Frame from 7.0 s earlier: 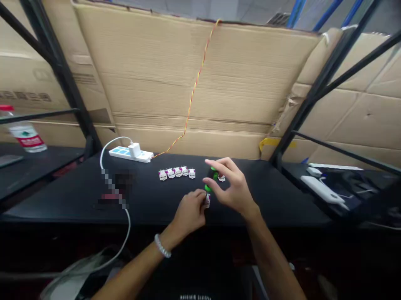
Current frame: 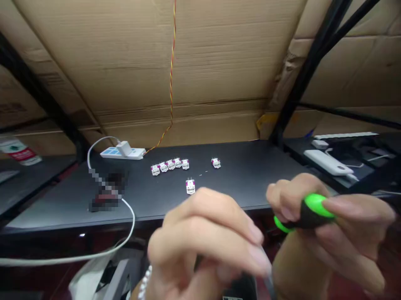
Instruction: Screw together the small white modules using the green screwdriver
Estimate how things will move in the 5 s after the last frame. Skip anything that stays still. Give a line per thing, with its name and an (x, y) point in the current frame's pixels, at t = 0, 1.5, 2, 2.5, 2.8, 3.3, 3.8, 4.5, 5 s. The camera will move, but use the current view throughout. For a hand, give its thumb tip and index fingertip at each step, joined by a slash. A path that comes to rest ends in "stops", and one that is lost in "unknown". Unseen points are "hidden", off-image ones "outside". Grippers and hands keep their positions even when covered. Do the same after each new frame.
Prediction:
green and black screwdriver: (305, 213) (295, 211) (274, 205) (257, 201) (254, 201) (252, 199) (250, 198) (214, 169) (211, 170)
right hand: (319, 224)/(331, 209) (306, 220)/(315, 202) unknown

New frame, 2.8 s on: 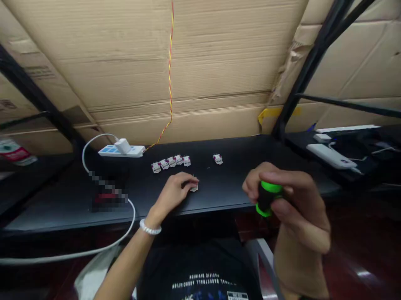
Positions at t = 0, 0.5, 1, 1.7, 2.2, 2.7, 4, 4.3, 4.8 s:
green and black screwdriver: (267, 198) (265, 197) (262, 196) (219, 165) (216, 166) (213, 167) (203, 164) stops
small white and magenta module: (194, 186) (195, 184) (194, 183) hidden hidden hidden (203, 189) stops
left hand: (195, 183)/(199, 184) (195, 185)/(199, 186) (196, 187)/(201, 188) (202, 192)/(207, 190) (203, 193)/(207, 191) (203, 193)/(209, 189) stops
right hand: (277, 210)/(266, 182) (271, 206)/(252, 178) (269, 202)/(252, 177) (217, 160)/(222, 140) (213, 163)/(217, 144) (211, 167)/(214, 143) (201, 164)/(196, 145) (199, 168)/(195, 149) (204, 162)/(195, 143)

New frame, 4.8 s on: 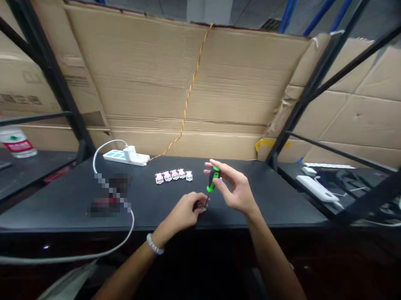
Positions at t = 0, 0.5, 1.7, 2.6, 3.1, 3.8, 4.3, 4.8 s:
right hand: (213, 179)/(207, 161) (206, 184)/(208, 166) (207, 181)/(205, 166) (210, 182)/(206, 167) (208, 180)/(208, 164) (208, 182)/(209, 167) (213, 178)/(207, 164) (216, 179)/(209, 162)

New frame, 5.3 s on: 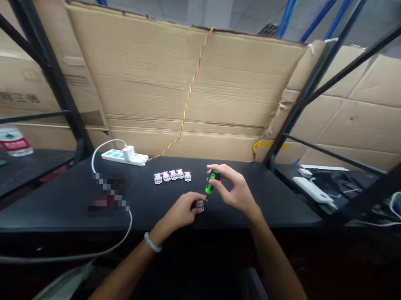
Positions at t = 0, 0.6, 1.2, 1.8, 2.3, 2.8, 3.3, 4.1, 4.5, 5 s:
green and black screwdriver: (211, 183) (244, 183) (261, 183) (264, 184) (274, 183) (271, 182) (269, 182) (223, 200) (217, 208) (216, 209)
small white and magenta module: (200, 205) (199, 179) stops
small white and magenta module: (219, 180) (219, 180) (221, 179) (200, 198) (197, 200) stops
left hand: (199, 211)/(206, 202) (195, 183)/(203, 179) (218, 185)/(221, 180) (198, 198)/(203, 194) (220, 178)/(218, 175) (214, 178)/(218, 179) (210, 177)/(219, 177) (196, 189)/(202, 187) (189, 198)/(197, 195) (190, 199)/(198, 195)
right hand: (211, 181)/(206, 169) (246, 181)/(248, 168) (265, 180)/(269, 168) (267, 180)/(272, 166) (278, 180)/(288, 166) (274, 179)/(282, 164) (272, 179)/(277, 164) (207, 198)/(206, 197) (202, 202)/(198, 201) (200, 201)/(196, 200)

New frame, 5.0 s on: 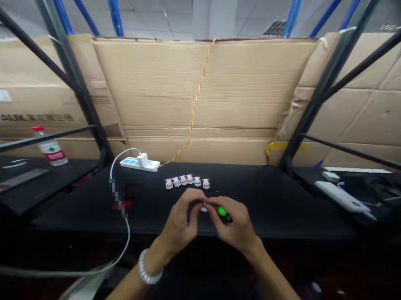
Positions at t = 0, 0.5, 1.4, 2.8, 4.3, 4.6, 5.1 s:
green and black screwdriver: (224, 215) (224, 216) (224, 211) (215, 206) (238, 193) (241, 189) (230, 188)
small white and magenta module: (204, 208) (204, 208) (204, 208) (205, 205) (210, 208) (215, 212) (215, 213)
left hand: (199, 204)/(205, 200) (199, 206)/(203, 205) (206, 202)/(205, 205) (203, 201)/(206, 205) (208, 212)/(210, 215) (212, 217)/(216, 220) (212, 218)/(214, 221)
right hand: (208, 206)/(204, 205) (210, 207)/(206, 209) (211, 204)/(207, 204) (208, 205)/(208, 209) (235, 198)/(225, 180) (238, 187)/(243, 165) (227, 188)/(230, 167)

